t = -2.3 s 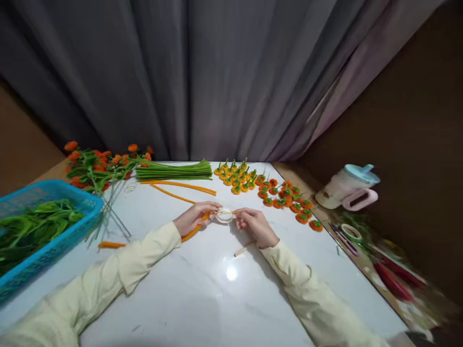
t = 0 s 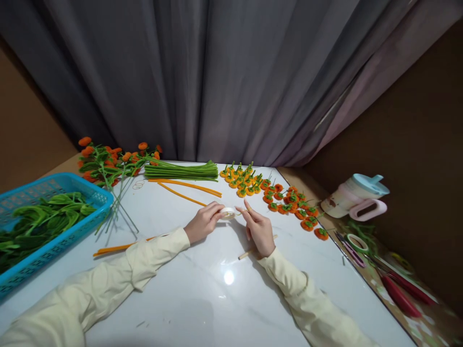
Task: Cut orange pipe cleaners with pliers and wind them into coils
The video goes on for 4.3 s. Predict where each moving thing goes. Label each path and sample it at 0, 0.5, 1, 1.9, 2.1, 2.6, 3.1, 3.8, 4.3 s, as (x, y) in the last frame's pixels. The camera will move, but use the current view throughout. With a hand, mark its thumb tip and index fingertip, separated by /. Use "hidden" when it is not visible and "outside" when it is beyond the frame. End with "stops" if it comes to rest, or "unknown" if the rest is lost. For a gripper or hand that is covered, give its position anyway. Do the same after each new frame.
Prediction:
white tape roll: (228, 213) (232, 221) (232, 222) (233, 222) (235, 220) (235, 217) (233, 213) (234, 216) (234, 218)
orange pipe cleaners: (148, 240) (155, 236) (159, 236) (155, 234) (148, 237) (102, 256) (102, 256) (114, 253) (113, 252)
left hand: (223, 211)/(226, 213) (230, 223)/(237, 222) (235, 224)/(233, 225) (224, 217)/(221, 226) (223, 218)/(219, 228) (229, 210)/(226, 220) (230, 213)/(225, 218) (234, 220)/(229, 222) (231, 219)/(227, 224)
right hand: (243, 210)/(237, 205) (231, 227)/(232, 218) (234, 225)/(232, 223) (235, 224)/(232, 224) (237, 221)/(235, 222) (234, 218)/(232, 216) (237, 217)/(233, 214) (236, 222)/(236, 221) (242, 218)/(237, 208)

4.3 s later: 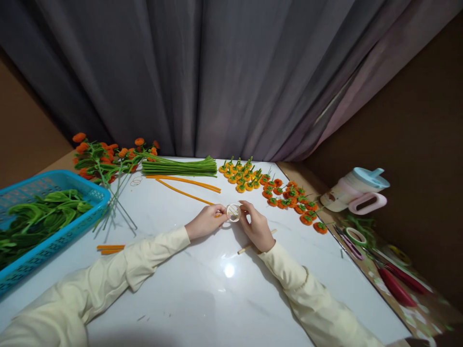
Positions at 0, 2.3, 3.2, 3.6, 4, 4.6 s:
white tape roll: (233, 213) (231, 215) (270, 221) stops
orange pipe cleaners: (112, 249) (171, 222) (164, 226) (228, 214) (217, 212) (184, 250)
left hand: (231, 215)/(226, 219) (229, 244)/(241, 239) (219, 234)/(212, 235) (232, 217)/(228, 215) (227, 215)/(221, 220) (256, 206)/(256, 205)
right hand: (241, 213)/(236, 203) (232, 210)/(227, 210) (251, 233)/(244, 228) (233, 213)/(228, 217) (246, 191)/(244, 192) (257, 208)/(249, 210)

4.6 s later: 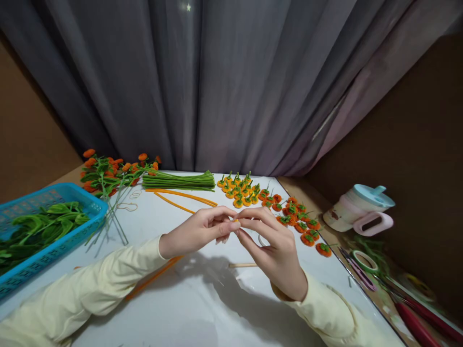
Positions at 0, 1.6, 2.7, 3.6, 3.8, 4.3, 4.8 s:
red-handled pliers: (415, 314) (453, 340) (252, 259) stops
orange pipe cleaners: (163, 269) (234, 251) (230, 247) stops
left hand: (241, 224)/(244, 223) (230, 251)/(236, 256) stops
right hand: (241, 226)/(232, 228) (430, 343)/(438, 330) (261, 271)/(251, 261) (261, 274)/(251, 262) (262, 273)/(251, 264) (259, 271)/(251, 266) (260, 273)/(252, 262)

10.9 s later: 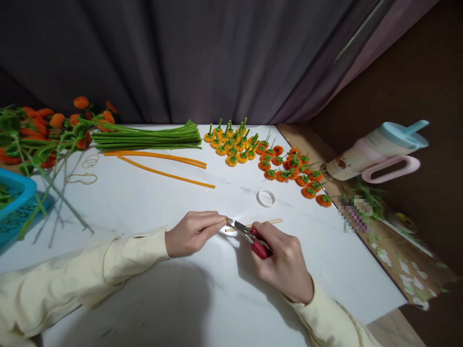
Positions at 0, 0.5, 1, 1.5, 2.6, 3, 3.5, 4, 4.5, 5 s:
orange pipe cleaners: (226, 221) (226, 221) (225, 220) (225, 222) (227, 220) (226, 221) (219, 224) (215, 227) (213, 227) (218, 221)
left hand: (223, 223)/(226, 232) (224, 224)/(229, 232) (223, 222)/(219, 236) (223, 224)/(216, 239) (223, 222)/(229, 232) (223, 222)/(232, 229) (216, 215)/(220, 235) (216, 215)/(211, 235) (216, 215)/(208, 236) (217, 213)/(216, 230)
right hand: (260, 243)/(249, 237) (261, 244)/(250, 236) (257, 243)/(247, 232) (258, 242)/(247, 235) (253, 250)/(243, 246) (254, 249)/(244, 242) (258, 242)/(248, 231) (259, 241)/(247, 227) stops

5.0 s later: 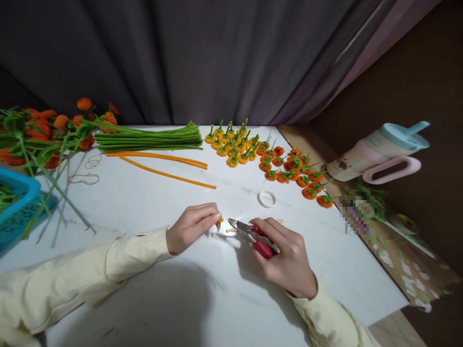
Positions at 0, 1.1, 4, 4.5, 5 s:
red-handled pliers: (255, 236) (253, 234) hidden (262, 225) (252, 233)
left hand: (218, 213)/(217, 230) (220, 213)/(222, 222) (220, 221)/(229, 224) (221, 217)/(220, 230) (221, 219)/(217, 233)

